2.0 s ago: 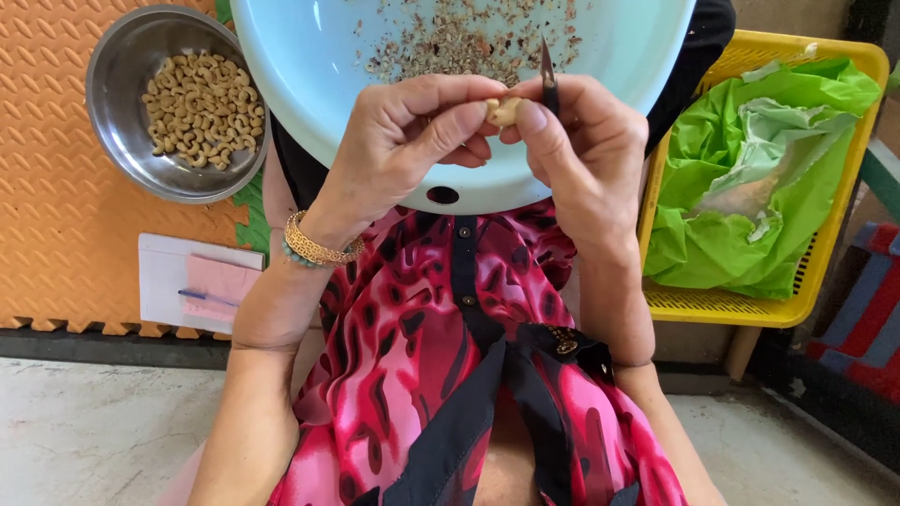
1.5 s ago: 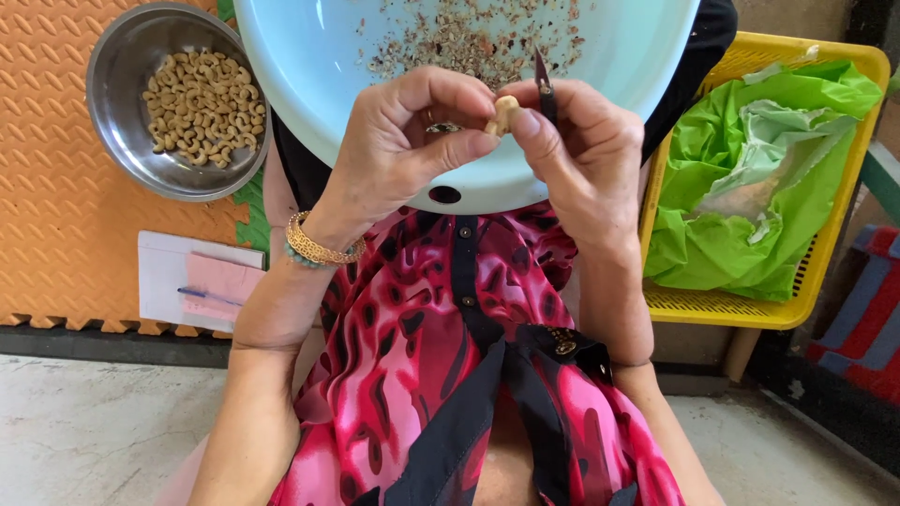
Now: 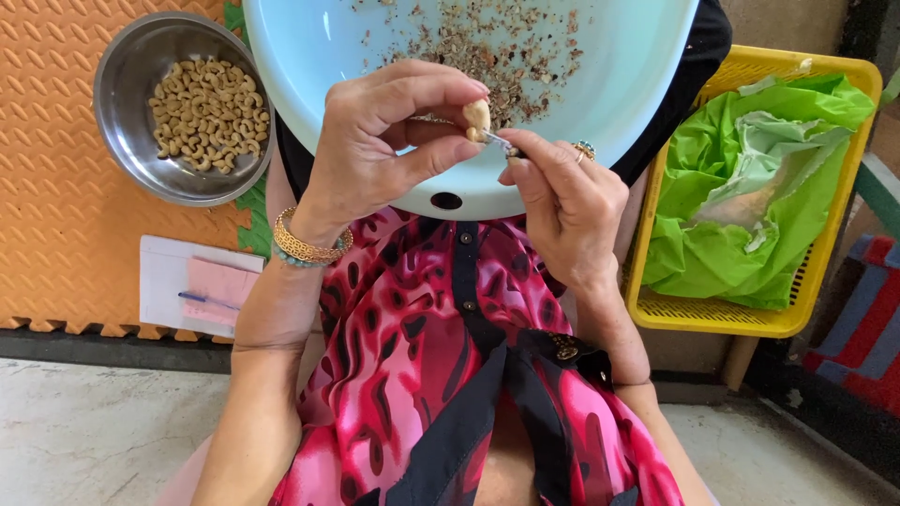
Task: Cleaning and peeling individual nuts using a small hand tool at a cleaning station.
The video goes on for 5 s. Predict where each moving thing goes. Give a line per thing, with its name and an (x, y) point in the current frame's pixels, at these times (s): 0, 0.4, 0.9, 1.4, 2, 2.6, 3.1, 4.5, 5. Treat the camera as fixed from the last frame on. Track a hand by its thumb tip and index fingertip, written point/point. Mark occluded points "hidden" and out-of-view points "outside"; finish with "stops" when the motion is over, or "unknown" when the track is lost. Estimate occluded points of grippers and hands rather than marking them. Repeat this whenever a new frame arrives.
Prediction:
small black-handled knife: (513, 150) (507, 152) (515, 141) (532, 133) (505, 139) (505, 136) (540, 107) (568, 121) (591, 89)
cashew nut: (478, 119) (475, 120) (473, 120) (450, 91) (475, 101) (475, 107) (402, 118) hidden hidden
left hand: (480, 147)/(481, 96) (476, 147)/(477, 99) (470, 144)/(473, 98) (430, 94)/(470, 78) (455, 111)/(481, 83) (458, 114)/(480, 92) (385, 134)/(394, 94) outside (538, 39)/(545, 20)
right hand: (519, 158)/(505, 135) (511, 160)/(500, 136) (515, 153)/(518, 120) (539, 143)/(520, 119) (506, 145)/(502, 118) (504, 143)/(502, 116) (548, 121)/(540, 94) (575, 125)/(555, 109) (550, 89)/(574, 54)

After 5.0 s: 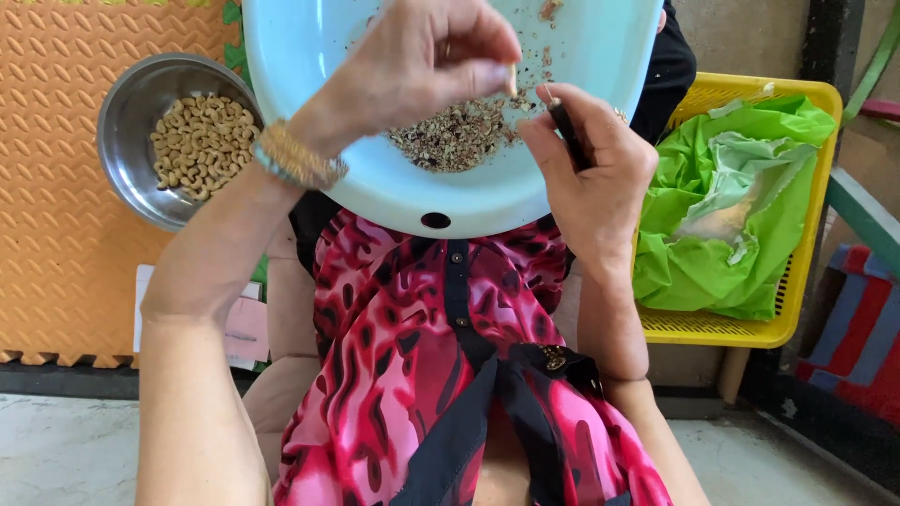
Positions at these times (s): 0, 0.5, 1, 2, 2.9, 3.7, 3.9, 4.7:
small black-handled knife: (562, 121) (547, 148) (514, 163) (505, 160) (501, 149) (496, 151) stops
cashew nut: (512, 80) (501, 126) (484, 139) (481, 139) (469, 116) (469, 129) (465, 131) (458, 131)
left hand: (512, 78)/(517, 62) (493, 121)/(519, 99) (479, 134)/(501, 118) (472, 135)/(487, 115) (452, 117)/(472, 90) (469, 160)/(470, 108) (465, 156)/(467, 109) (462, 161)/(454, 116)
right hand: (526, 121)/(545, 90) (511, 143)/(518, 132) (518, 164)/(506, 147) (503, 163)/(498, 141) (506, 152)/(491, 135) (497, 157)/(488, 138) (490, 157)/(487, 134) (497, 159)/(484, 142)

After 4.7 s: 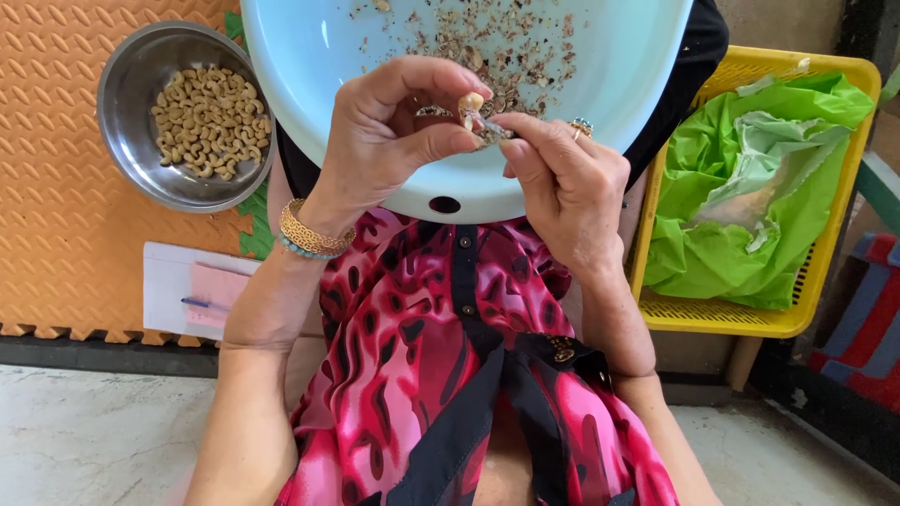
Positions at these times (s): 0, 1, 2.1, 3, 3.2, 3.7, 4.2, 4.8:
small black-handled knife: (508, 135) (500, 142) (494, 142) (501, 112) (508, 121) (527, 101) (495, 91) (705, 120)
cashew nut: (471, 110) (472, 115) (464, 116) (455, 96) (430, 67) (451, 71) (465, 75) (357, 17)
left hand: (475, 143)/(467, 92) (480, 146)/(467, 98) (468, 141)/(457, 97) (449, 114)/(457, 79) (420, 87)/(432, 55) (451, 101)/(454, 51) (470, 111)/(474, 51) (374, 41)/outside
right hand: (512, 141)/(499, 121) (497, 149)/(495, 126) (497, 151)/(488, 126) (494, 125)/(507, 87) (504, 126)/(516, 116) (507, 104)/(506, 79) (496, 98)/(480, 80) (691, 81)/(673, 89)

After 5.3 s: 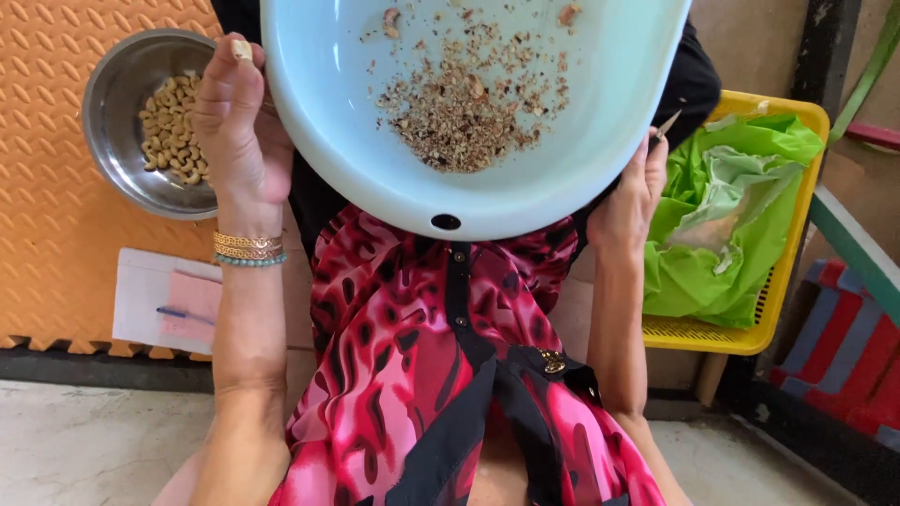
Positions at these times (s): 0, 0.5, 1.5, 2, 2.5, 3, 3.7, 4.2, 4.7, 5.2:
small black-handled knife: (658, 134) (674, 179) (569, 161) (489, 148) (499, 151) (497, 158) (487, 156) (484, 152) (487, 148) (488, 140)
cashew nut: (242, 51) (258, 115) (379, 162) (454, 136) (454, 132) (457, 136) (447, 123) (444, 124) (448, 120) (452, 113)
light blue plastic basin: (470, 91) (485, 121) (497, 121) stops
left hand: (255, 69)/(240, 43) (264, 130)/(252, 105) (394, 184)/(382, 141) (457, 167)/(458, 106) (459, 167)/(464, 102) (464, 169)/(470, 108) (459, 155)/(462, 97) (455, 157)/(459, 100) (459, 153)/(461, 103) (459, 143)/(463, 103)
right hand: (645, 134)/(631, 134) (671, 177)/(655, 169) (641, 213)/(631, 190) (501, 155)/(481, 132) (506, 158)/(484, 137) (504, 165)/(484, 141) (494, 159)/(485, 134) (489, 156)/(483, 131) (490, 154)/(484, 128) (489, 144)/(489, 120)

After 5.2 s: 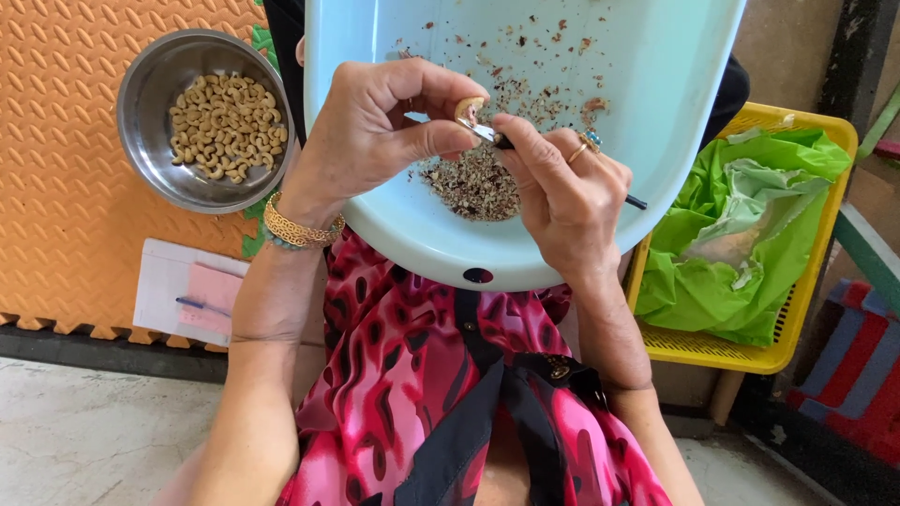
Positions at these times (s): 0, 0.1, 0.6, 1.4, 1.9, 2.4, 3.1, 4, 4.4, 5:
small black-handled knife: (503, 141) (503, 140) (501, 137) (504, 128) (497, 137) (498, 133) (508, 112) (496, 130) (496, 127) (517, 123)
left hand: (475, 141)/(480, 103) (474, 142)/(480, 103) (475, 144)/(480, 103) (478, 136)/(479, 85) (478, 142)/(469, 90) (478, 142)/(469, 93) (480, 154)/(474, 118) (467, 132)/(469, 87) (466, 130)/(470, 90) (443, 115)/(478, 94)
right hand: (505, 145)/(505, 120) (504, 147)/(502, 123) (505, 139)/(506, 113) (509, 136)/(502, 110) (498, 142)/(498, 117) (500, 135)/(503, 113) (512, 128)/(528, 92) (498, 136)/(495, 111) (500, 131)/(506, 105) (516, 133)/(518, 104)

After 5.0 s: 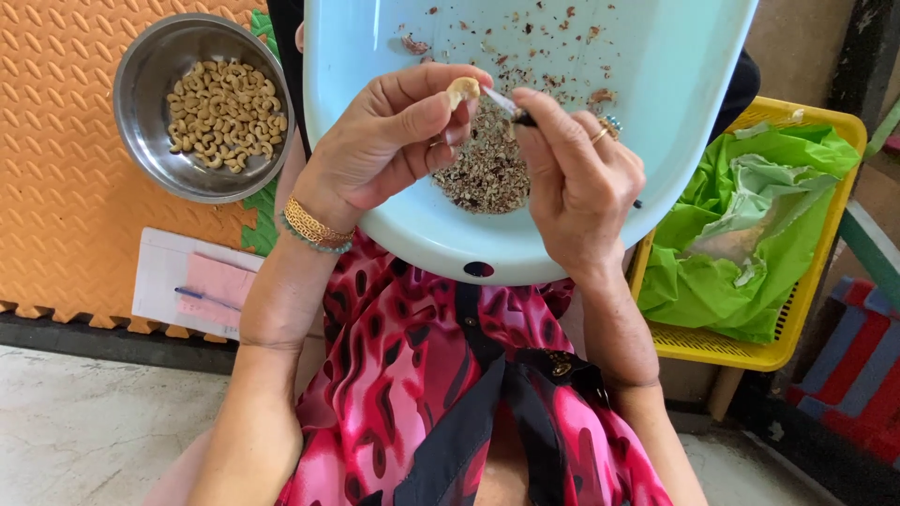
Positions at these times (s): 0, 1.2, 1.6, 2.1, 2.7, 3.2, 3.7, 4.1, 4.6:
small black-handled knife: (523, 117) (515, 120) (508, 122) (507, 120) (653, 88) (688, 104) (657, 94) (591, 115) (576, 115)
cashew nut: (463, 91) (467, 96) (471, 96) (467, 100) (224, 67) hidden hidden hidden hidden
cashew nut: hidden hidden hidden hidden hidden hidden (537, 95) (537, 118) (512, 115)
left hand: (447, 107)/(483, 86) (485, 120)/(468, 75) (490, 120)/(466, 80) (482, 116)/(465, 82) (231, 77)/(217, 48) (471, 98)/(491, 92) (533, 109)/(535, 94) (531, 145)/(559, 96) (513, 140)/(529, 83)
right hand: (522, 126)/(525, 96) (517, 127)/(512, 103) (510, 130)/(513, 104) (509, 127)/(512, 100) (652, 105)/(650, 68) (689, 114)/(679, 78) (656, 110)/(645, 80) (554, 109)/(568, 105) (548, 116)/(538, 106)

